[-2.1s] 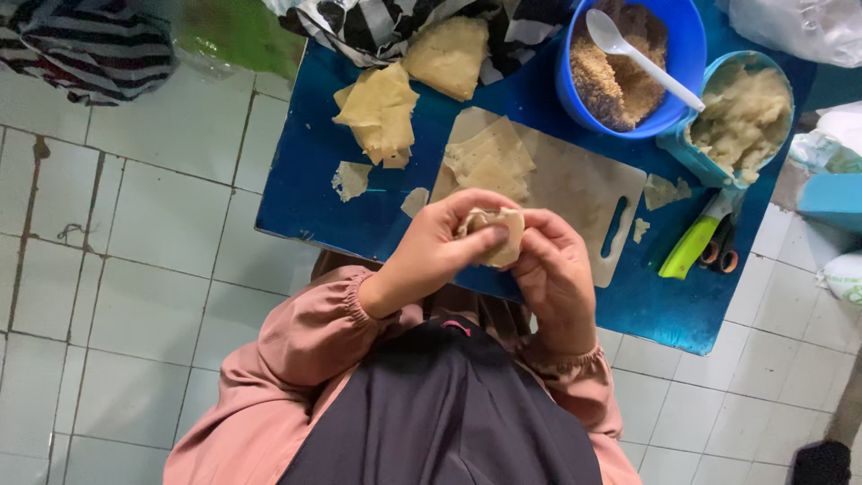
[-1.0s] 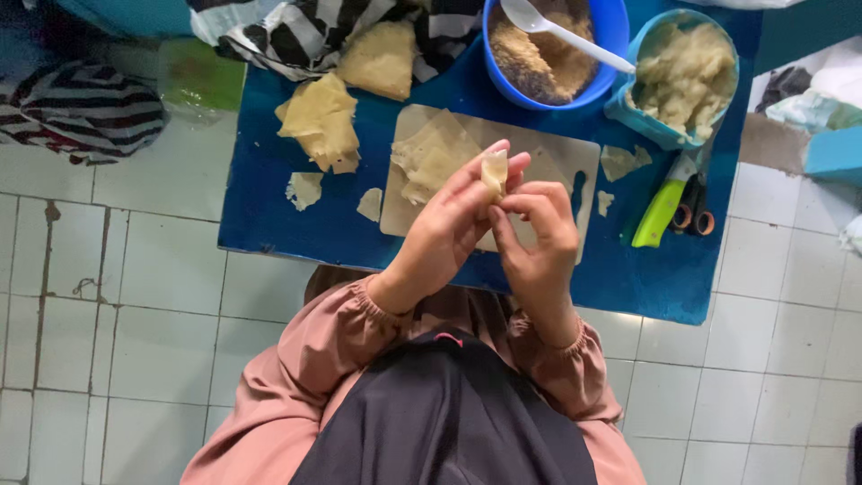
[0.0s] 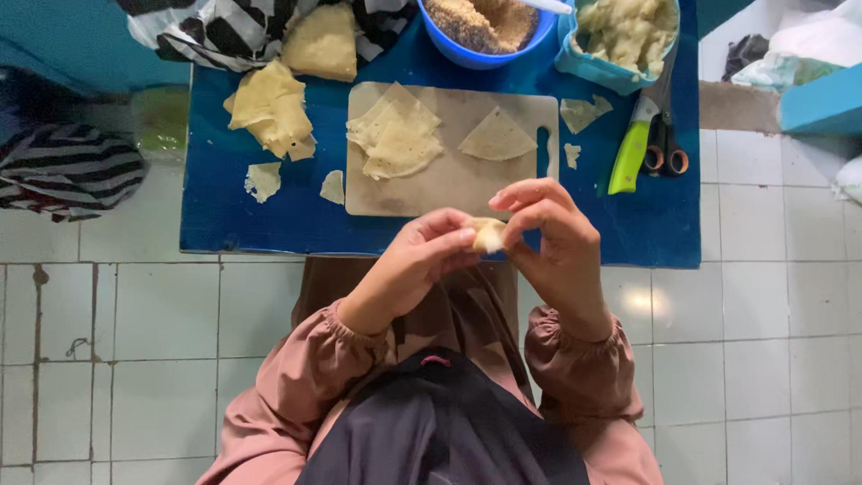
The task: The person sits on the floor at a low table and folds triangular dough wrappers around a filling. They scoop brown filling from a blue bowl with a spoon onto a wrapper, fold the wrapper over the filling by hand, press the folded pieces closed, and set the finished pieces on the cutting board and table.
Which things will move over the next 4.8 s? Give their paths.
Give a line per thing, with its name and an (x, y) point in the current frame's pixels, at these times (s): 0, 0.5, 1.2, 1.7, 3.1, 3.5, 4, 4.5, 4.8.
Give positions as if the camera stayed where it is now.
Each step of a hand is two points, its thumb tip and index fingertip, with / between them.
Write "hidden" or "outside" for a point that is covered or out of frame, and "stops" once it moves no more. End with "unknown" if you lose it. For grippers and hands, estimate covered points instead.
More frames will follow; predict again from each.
black and orange scissors: (665, 143) (661, 145) (705, 235) (518, 292) (496, 277) (500, 276) (688, 219) (673, 185) (673, 185)
folded triangular dough wrapper: (486, 236) (480, 213) (474, 197) (485, 210) (467, 217) (433, 217) (314, 170) (331, 156) (331, 156)
left hand: (465, 229)/(478, 225) (476, 209)/(477, 190) (469, 199)/(463, 182) (486, 205)/(486, 196) (461, 225)/(441, 128) (435, 218)/(428, 150) (323, 178)/(318, 168) (342, 184)/(316, 141) (439, 219)/(433, 206)
right hand: (496, 243)/(508, 240) (663, 160)/(669, 145) (689, 273)/(694, 251) (544, 338)/(498, 324) (500, 318)/(490, 302) (513, 327)/(498, 301) (675, 245)/(706, 244) (506, 241)/(520, 226) (498, 221)/(492, 219)

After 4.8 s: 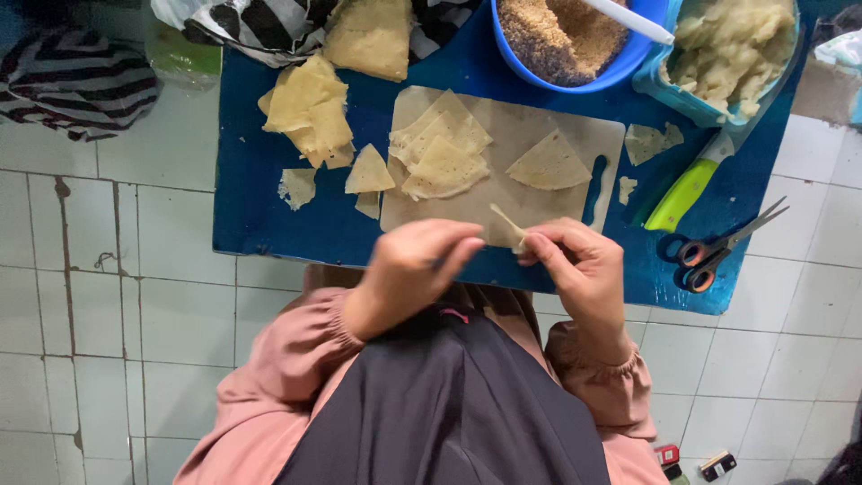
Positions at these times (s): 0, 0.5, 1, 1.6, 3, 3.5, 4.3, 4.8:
white plastic spoon: (622, 15) (622, 15) (622, 15) (622, 15) (622, 15) (622, 15) (622, 15) (693, 38)
narrow dough wrapper strip: (512, 228) (530, 232) (493, 228) (551, 195) (556, 178) (551, 182) hidden hidden
left hand: (471, 241)/(467, 226) (456, 220)/(468, 192) (494, 232)/(506, 206) (533, 199)/(533, 186) (519, 190)/(526, 183) (517, 188)/(522, 183) (520, 173)/(525, 148) (521, 180)/(516, 153)
right hand: (530, 241)/(524, 236) (568, 235)/(556, 229) (510, 257)/(504, 241) (564, 188)/(568, 177) (602, 171)/(577, 127) (586, 170)/(561, 126) (661, 68)/(676, 49) (742, 27)/(731, 17)

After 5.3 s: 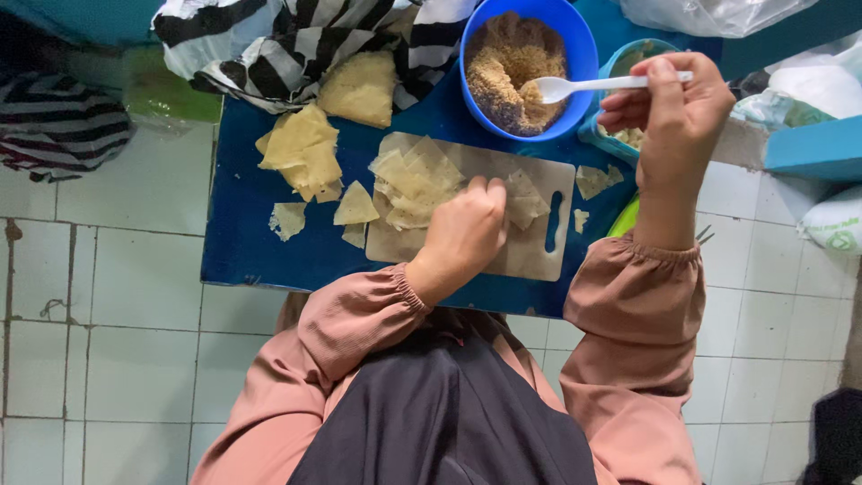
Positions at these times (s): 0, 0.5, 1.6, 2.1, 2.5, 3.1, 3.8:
white plastic spoon: (606, 85) (594, 199) (609, 204) (559, 98) stops
left hand: (499, 212)/(493, 199) (497, 210)/(485, 204) (503, 208)/(495, 207) (505, 207)/(500, 197) (506, 208)/(500, 203) (501, 207)/(509, 189) (493, 215)/(500, 207)
right hand: (664, 59)/(642, 71) (653, 192)/(636, 192) (672, 213)/(653, 210) (595, 155)/(607, 163) (543, 205)/(553, 207) (535, 203)/(541, 195) (528, 201)/(533, 200)

